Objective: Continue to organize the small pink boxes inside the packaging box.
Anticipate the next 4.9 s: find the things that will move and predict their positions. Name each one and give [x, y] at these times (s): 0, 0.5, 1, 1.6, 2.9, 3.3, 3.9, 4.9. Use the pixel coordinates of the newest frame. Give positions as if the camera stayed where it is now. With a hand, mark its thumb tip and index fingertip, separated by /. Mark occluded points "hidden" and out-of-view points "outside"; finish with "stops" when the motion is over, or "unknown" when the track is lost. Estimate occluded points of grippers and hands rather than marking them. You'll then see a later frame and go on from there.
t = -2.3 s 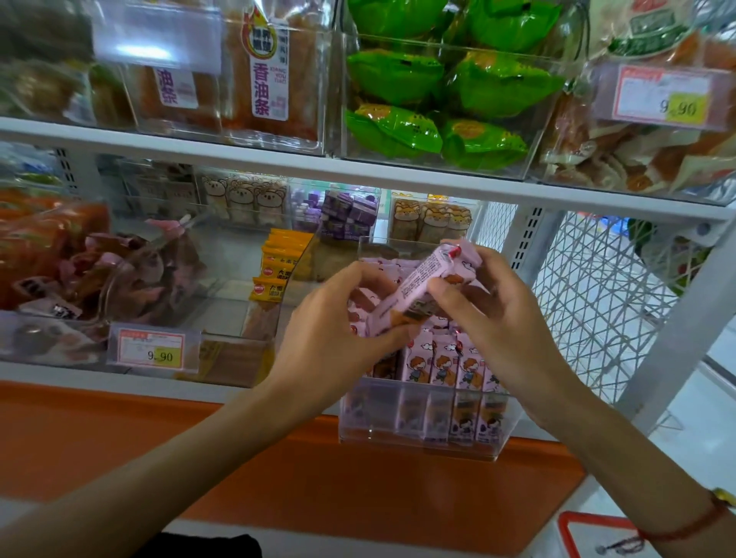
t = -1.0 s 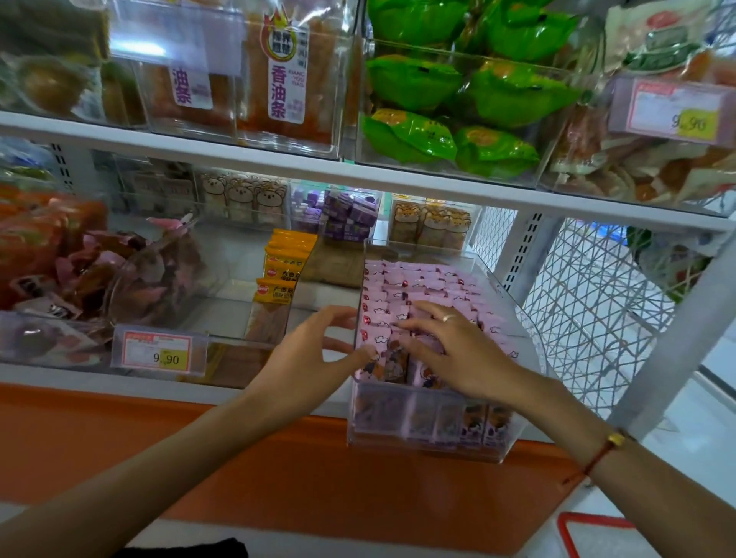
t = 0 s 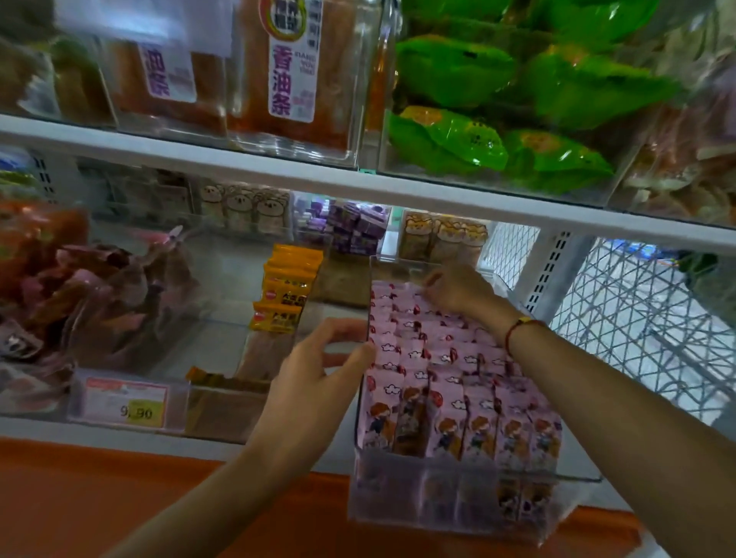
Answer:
small pink snack box: hidden [455, 272] [494, 343] [484, 342] [486, 396] [451, 327] [471, 336] [422, 271]
left hand: [373, 339]/[374, 322] [386, 337]/[363, 288] [502, 392]/[473, 342] [462, 380]/[480, 323] [500, 397]/[510, 416] [460, 344]/[434, 329] [470, 362]/[439, 292] [427, 271]/[429, 254]
right hand: [421, 288]/[423, 296] [503, 259]/[496, 255] [518, 317]/[485, 335] [502, 352]/[476, 316] [509, 353]/[474, 352] [468, 415]/[483, 327] [514, 339]/[497, 320] [439, 386]/[430, 340]

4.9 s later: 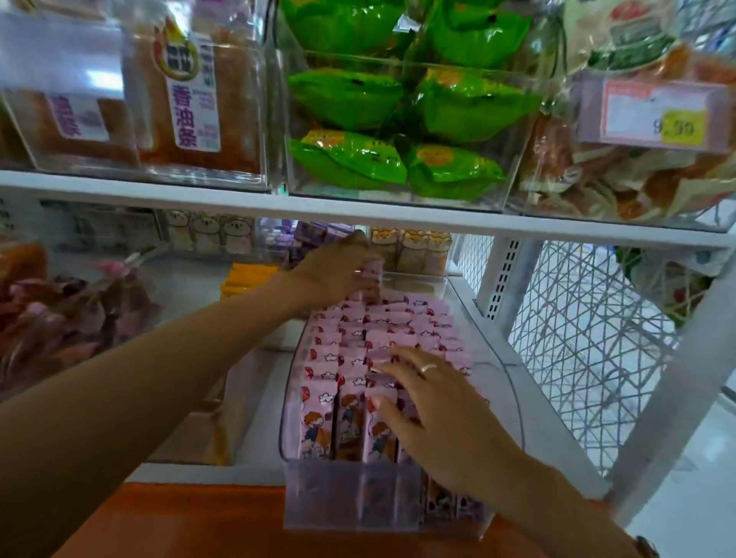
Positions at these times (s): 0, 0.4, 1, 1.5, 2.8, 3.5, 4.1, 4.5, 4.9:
small pink snack box: [370, 280] [370, 304] hidden hidden hidden hidden hidden hidden hidden
small pink snack box: hidden hidden hidden [378, 284] [363, 338] [372, 373] [371, 341] [378, 336] [387, 335]
left hand: [373, 280]/[377, 263] [379, 295]/[362, 304] [314, 357]/[305, 311] [311, 372]/[300, 335] [384, 391]/[359, 328] [364, 377]/[385, 388] [371, 380]/[363, 299] [349, 354]/[347, 317] [372, 430]/[363, 344]
right hand: [371, 390]/[368, 346] [369, 391]/[366, 351] [382, 303]/[380, 302] [389, 262]/[386, 267] [377, 342]/[365, 328] [388, 336]/[375, 338] [385, 327]/[371, 316] [405, 319]/[376, 329] [399, 352]/[415, 275]

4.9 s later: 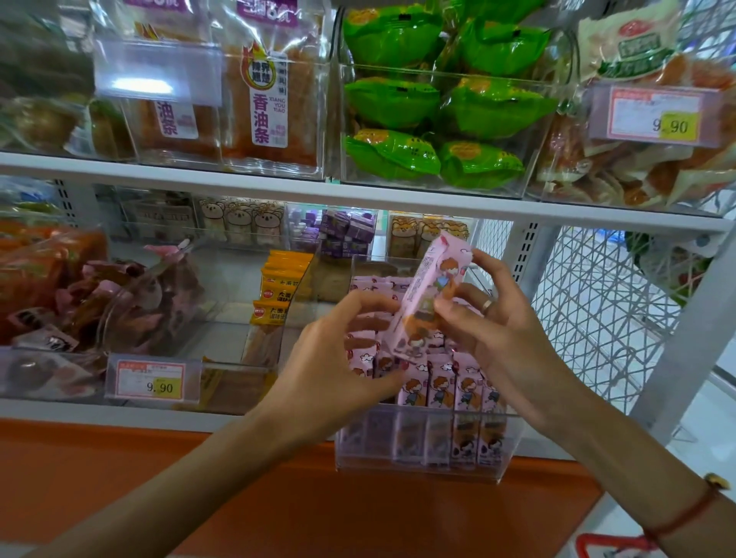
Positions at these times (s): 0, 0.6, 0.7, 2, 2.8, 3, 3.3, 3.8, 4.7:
small pink snack box: [427, 297] [450, 286] [453, 287] hidden hidden hidden hidden hidden hidden
small pink snack box: hidden hidden hidden hidden [402, 271] [384, 255] [377, 310] [415, 296] [416, 324]
left hand: [413, 374]/[407, 304] [377, 316]/[371, 270] [355, 311]/[342, 266] [395, 275]/[407, 266] [397, 245]/[399, 255] [366, 220]/[363, 224] [367, 261]/[367, 258] [421, 333]/[413, 284] [411, 315]/[415, 314]
right hand: [439, 307]/[449, 250] [450, 287]/[474, 253] [454, 283]/[487, 259] [417, 337]/[410, 308] [417, 337]/[409, 311] [417, 336]/[404, 316] [393, 316]/[385, 281] [412, 308]/[401, 300] [424, 304]/[421, 291]

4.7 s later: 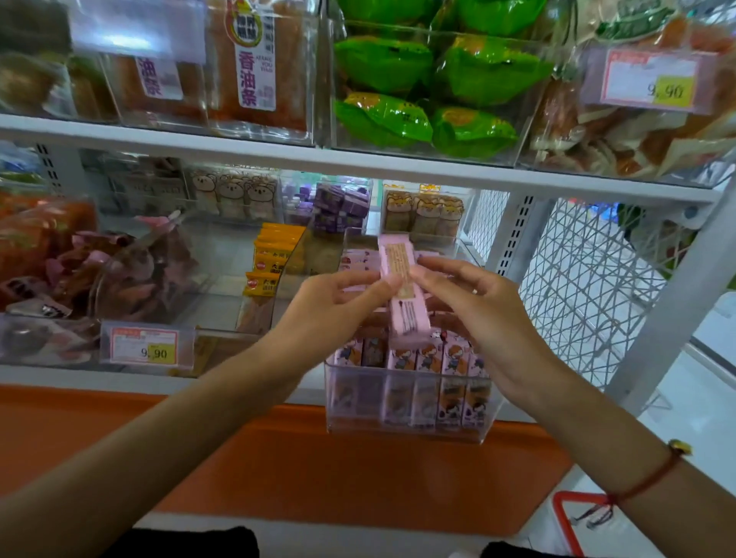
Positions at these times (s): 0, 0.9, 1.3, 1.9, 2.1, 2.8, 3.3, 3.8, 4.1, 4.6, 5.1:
small pink snack box: [404, 290] [401, 294] [409, 283] [378, 248] [374, 268] [388, 247] hidden hidden hidden hidden hidden
small pink snack box: hidden hidden hidden hidden hidden hidden hidden hidden hidden [399, 259] [422, 268]
left hand: [398, 280]/[404, 280] [399, 297]/[405, 273] [413, 291]/[398, 242] [389, 275]/[363, 229] [382, 267]/[375, 235] [399, 256]/[393, 233] [399, 259]/[401, 257] [344, 304]/[333, 268] [345, 304]/[342, 273] [334, 301]/[334, 273] [428, 279]/[413, 242]
right hand: [412, 270]/[410, 259] [426, 268]/[412, 270] [431, 272]/[417, 274] [400, 294]/[405, 267] [400, 301]/[399, 269] [398, 327]/[395, 293] [396, 326]/[395, 292] [371, 353]/[369, 281] [367, 321]/[367, 288] [403, 241]/[400, 243] [453, 251]/[445, 249]

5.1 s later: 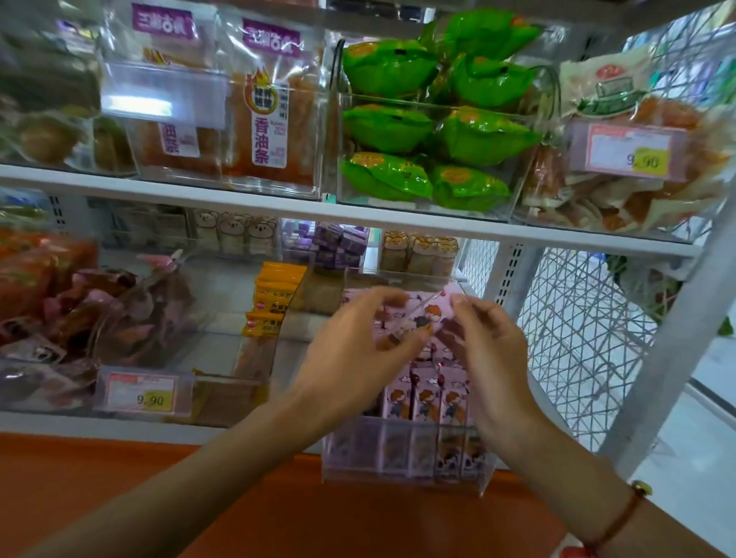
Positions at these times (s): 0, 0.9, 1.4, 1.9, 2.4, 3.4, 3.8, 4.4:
small pink snack box: [423, 318] [409, 330] [419, 334] [427, 357] [413, 335] [372, 306] [348, 275] [391, 295]
left hand: [430, 330]/[414, 292] [411, 350]/[406, 303] [410, 360]/[422, 318] [426, 355]/[437, 359] [417, 364]/[411, 314] [378, 297]/[368, 274] [364, 283]/[341, 256] [406, 304]/[397, 269]
right hand: [452, 301]/[445, 299] [430, 323]/[434, 296] [417, 324]/[429, 297] [433, 316]/[429, 327] [439, 316]/[425, 316] [407, 350]/[408, 316] [396, 323]/[390, 311] [402, 344]/[388, 332]

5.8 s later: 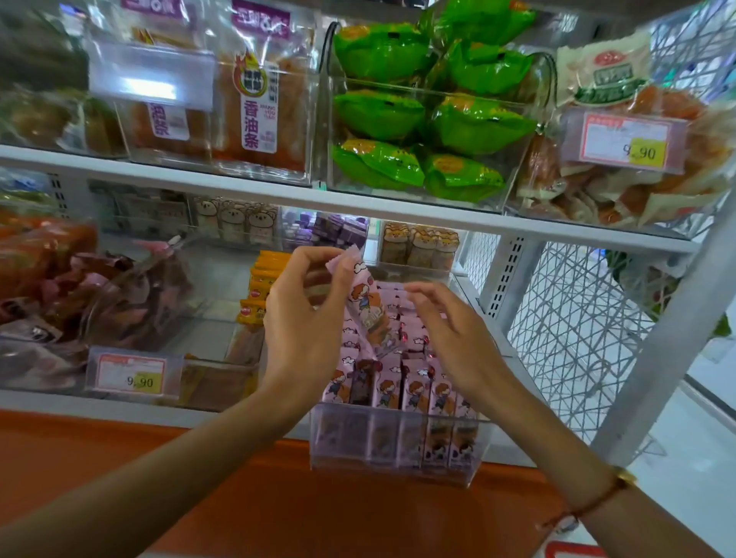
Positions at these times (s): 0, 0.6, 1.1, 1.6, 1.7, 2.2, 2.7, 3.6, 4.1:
small pink snack box: [366, 301] [403, 304] [399, 321] [399, 326] [399, 328] [415, 316] [419, 341] [349, 271] [359, 278]
left hand: [350, 254]/[350, 254] [400, 341]/[395, 303] [405, 350]/[398, 303] [390, 320]/[401, 348] [385, 317]/[406, 338] [399, 342]/[399, 300] [426, 335]/[425, 349] [354, 280]/[339, 248] [359, 287]/[347, 255]
right hand: [409, 294]/[396, 281] [396, 313]/[390, 309] [414, 303]/[411, 303] [418, 299]/[405, 312] [421, 293]/[411, 312] [415, 307]/[417, 291] [424, 294]/[420, 302] [402, 328]/[403, 283] [389, 332]/[386, 322]

